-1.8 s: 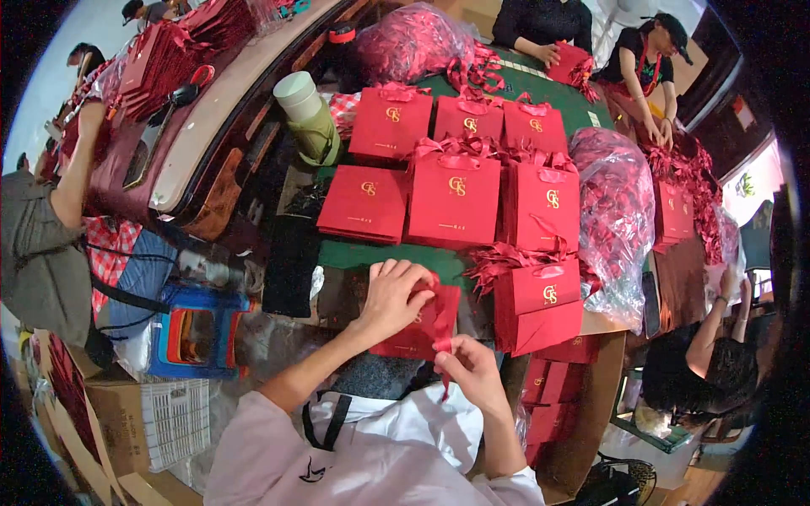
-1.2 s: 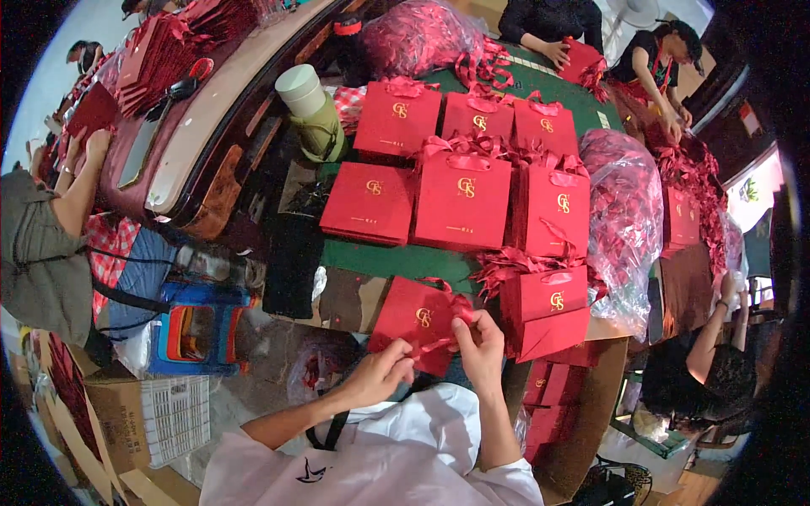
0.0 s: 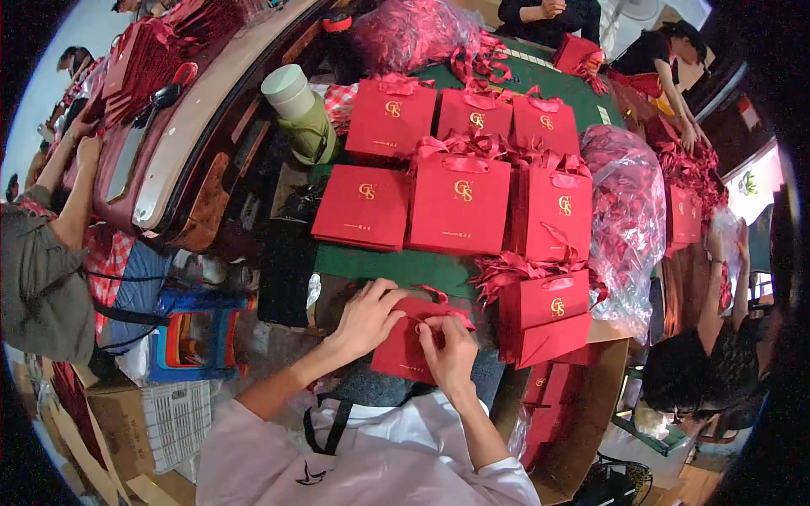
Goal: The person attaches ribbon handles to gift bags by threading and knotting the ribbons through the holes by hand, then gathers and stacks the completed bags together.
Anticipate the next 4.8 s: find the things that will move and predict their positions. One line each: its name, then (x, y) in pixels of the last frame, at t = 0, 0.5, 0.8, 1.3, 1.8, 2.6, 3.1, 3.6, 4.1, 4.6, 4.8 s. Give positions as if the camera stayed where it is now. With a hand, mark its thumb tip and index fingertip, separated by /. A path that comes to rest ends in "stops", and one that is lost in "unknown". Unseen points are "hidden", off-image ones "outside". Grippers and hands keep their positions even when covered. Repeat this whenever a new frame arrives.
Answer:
red gift bag with gold logo: (415, 339) (414, 342) (416, 346) (423, 354) (422, 355) (419, 367) (417, 363) (413, 357) stops
red satin ribbon: (453, 318) (447, 323) (448, 327) (453, 331) (449, 335) (419, 350) (420, 338) (416, 331) (419, 323) (409, 327) (411, 327)
left hand: (402, 315)/(403, 296) (399, 322)/(399, 315) (399, 326)/(400, 321) (398, 333)/(399, 327) (400, 341)/(401, 335) (408, 361)/(410, 357) (409, 350)/(402, 343) (406, 310)/(396, 304) (419, 299)/(408, 296) (411, 295)/(416, 287) (417, 298)/(422, 293)
right hand: (424, 327)/(431, 325) (413, 331)/(421, 333) (407, 336)/(416, 337) (410, 347)/(418, 344) (406, 348)/(412, 344) (423, 349)/(424, 344) (429, 310)/(428, 307) (426, 313)/(436, 308) (435, 308)/(441, 304) (433, 309)/(441, 310) (428, 310)/(435, 311)

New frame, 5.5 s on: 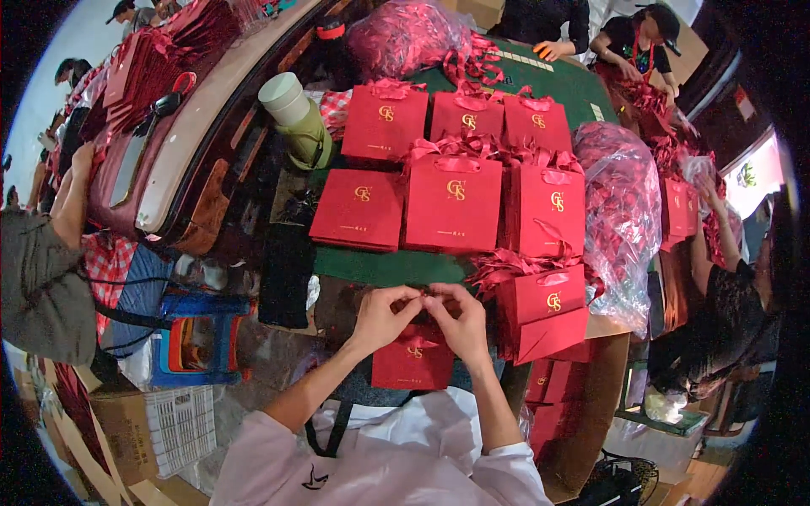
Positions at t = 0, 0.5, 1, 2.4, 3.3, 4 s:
red gift bag with gold logo: (413, 355) (416, 357) (416, 352) (396, 322) (414, 334) (415, 338)
red satin ribbon: (421, 336) (424, 344) (430, 313) (393, 262) hidden hidden
left hand: (420, 299)/(419, 296) (424, 313)/(422, 297) (407, 351)/(406, 327) (398, 356)/(395, 308) (411, 324)/(412, 314) (421, 323)/(425, 302)
right hand: (429, 299)/(434, 293) (435, 297)/(432, 295) (445, 284)/(441, 282) (423, 294)/(402, 283) (595, 308)/(594, 296) (632, 401)/(636, 394)

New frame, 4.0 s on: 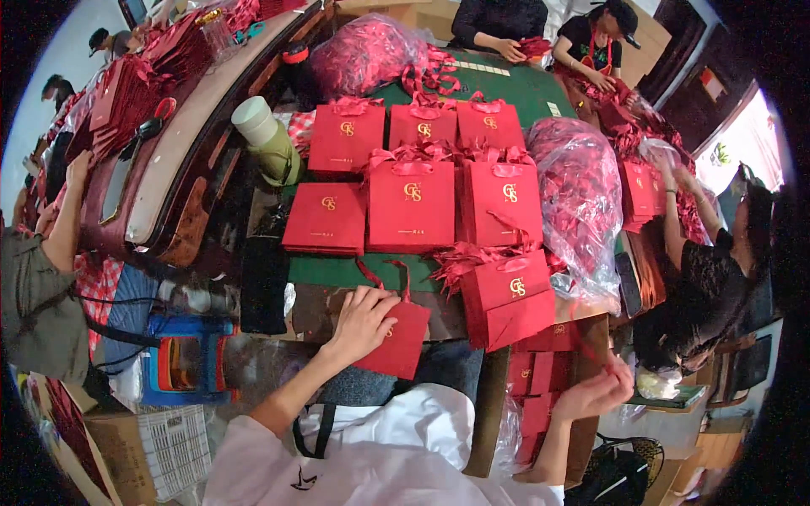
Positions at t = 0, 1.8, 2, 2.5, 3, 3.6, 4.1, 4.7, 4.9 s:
red gift bag with gold logo: (390, 336) (396, 345) (399, 346) (398, 352) (391, 354) (390, 345) (378, 331) (372, 328) (373, 338)
red satin ribbon: (591, 348) (401, 337) (402, 338) (408, 359) (417, 376) (408, 352) (419, 359) (395, 336) (391, 342)
left hand: (394, 321)/(396, 301) (393, 336)/(402, 324) (392, 338)/(402, 326) (391, 339)/(396, 328) (399, 348)/(400, 343) (393, 347)/(384, 340) (384, 311)/(376, 303) (412, 369)/(413, 346) (407, 361)/(406, 355)
right hand: (613, 373)/(617, 367) (409, 332)/(416, 331) (407, 333)/(415, 331) (407, 331)/(415, 327) (412, 340)/(415, 335) (419, 308)/(414, 311) (428, 381)/(431, 381) (411, 364)/(417, 357) (416, 349)/(422, 344)

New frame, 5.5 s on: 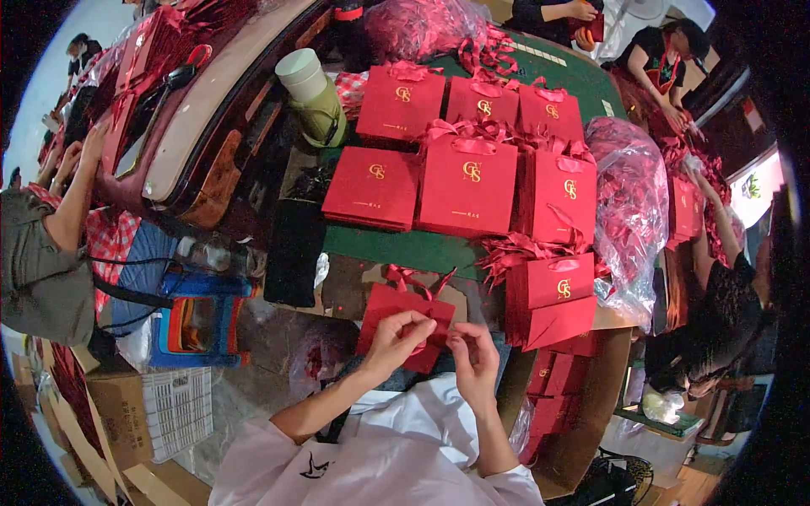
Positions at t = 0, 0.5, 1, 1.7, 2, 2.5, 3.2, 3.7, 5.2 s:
red gift bag with gold logo: (405, 326) (405, 326) (406, 332) (403, 337) (407, 339) (410, 341) (415, 343) (413, 355) (407, 351)
red satin ribbon: (425, 334) (435, 335) (426, 321) (410, 313) (412, 316) (410, 317) (412, 319) (413, 349) (412, 336)
left hand: (430, 324)/(433, 327) (445, 346)/(443, 339) (388, 307)/(392, 287) (384, 312)/(386, 303) (388, 313)/(391, 307) (391, 315)/(396, 311) (397, 323)/(401, 319) (407, 337)/(400, 325) (415, 294)/(406, 288)
right hand: (457, 337)/(455, 326) (445, 343)/(446, 334) (423, 336)/(426, 332) (407, 328)/(413, 323) (406, 329)/(413, 326) (404, 326)/(413, 326) (405, 326)/(414, 326) (419, 321)/(419, 318) (447, 294)/(460, 297)

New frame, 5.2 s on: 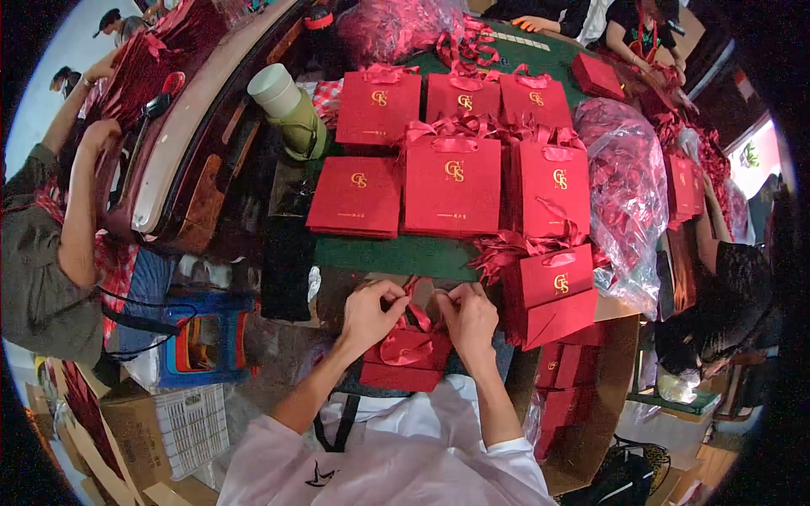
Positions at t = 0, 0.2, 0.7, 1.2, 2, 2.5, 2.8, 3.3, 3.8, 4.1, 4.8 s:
red gift bag with gold logo: (406, 357) (406, 358) (410, 351) (402, 373) (466, 320) (538, 294) (532, 290) hidden hidden hidden hidden
stack of red gift bags: (551, 293) (551, 293) (551, 293) (551, 293) (551, 293) (536, 300) (530, 296) (528, 292) (533, 297) (533, 303) (501, 321)
red satin ribbon: (410, 342) (409, 341) (413, 328) (419, 316) (455, 266) (530, 248) hidden hidden hidden hidden hidden
left hand: (410, 299)/(400, 293) (409, 300)/(405, 297) (399, 312)/(396, 292) (386, 372)/(381, 337) (446, 314)/(441, 287) (521, 293)/(502, 266) (517, 290)/(485, 263) (520, 285)/(482, 257) (527, 288)/(487, 267) (520, 297)/(495, 274) (477, 321)/(478, 300)
right hand: (442, 297)/(456, 299) (433, 300)/(437, 299) (433, 297)/(432, 297) (437, 270)/(440, 272) (509, 322)/(524, 301) (581, 294)/(592, 283) (572, 295)/(585, 286) (568, 288)/(568, 290) (573, 290)/(570, 289) (578, 301)/(575, 292) (526, 353)/(566, 331)

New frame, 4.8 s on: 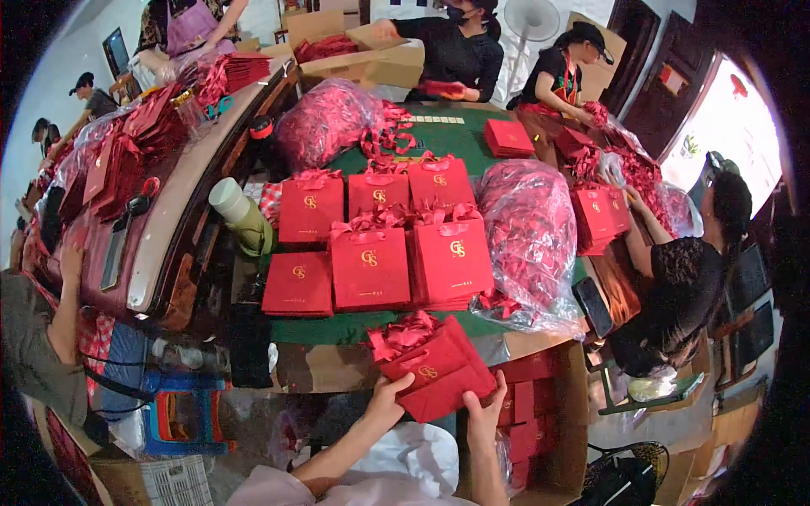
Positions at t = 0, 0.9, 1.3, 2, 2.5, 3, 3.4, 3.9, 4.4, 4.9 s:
stack of red gift bags: (434, 372) (367, 346) (370, 353) (370, 361) (368, 362) (368, 362) (368, 364) stops
left hand: (411, 374)/(411, 358) (326, 388)/(297, 365) (366, 385)/(329, 321) (366, 399)/(336, 326) (362, 393)/(335, 325) (346, 383)/(333, 325) (360, 400)/(336, 318) (360, 387)/(347, 340) (356, 389)/(339, 336) (355, 390)/(338, 338)
right hand: (461, 394)/(498, 370) (394, 368)/(418, 346) (393, 383)/(412, 352) (379, 395)/(411, 354) (378, 395)/(408, 359) (377, 397)/(407, 359) (379, 399)/(407, 364) (378, 401)/(408, 352) (411, 396)/(428, 382) (407, 393)/(419, 384)

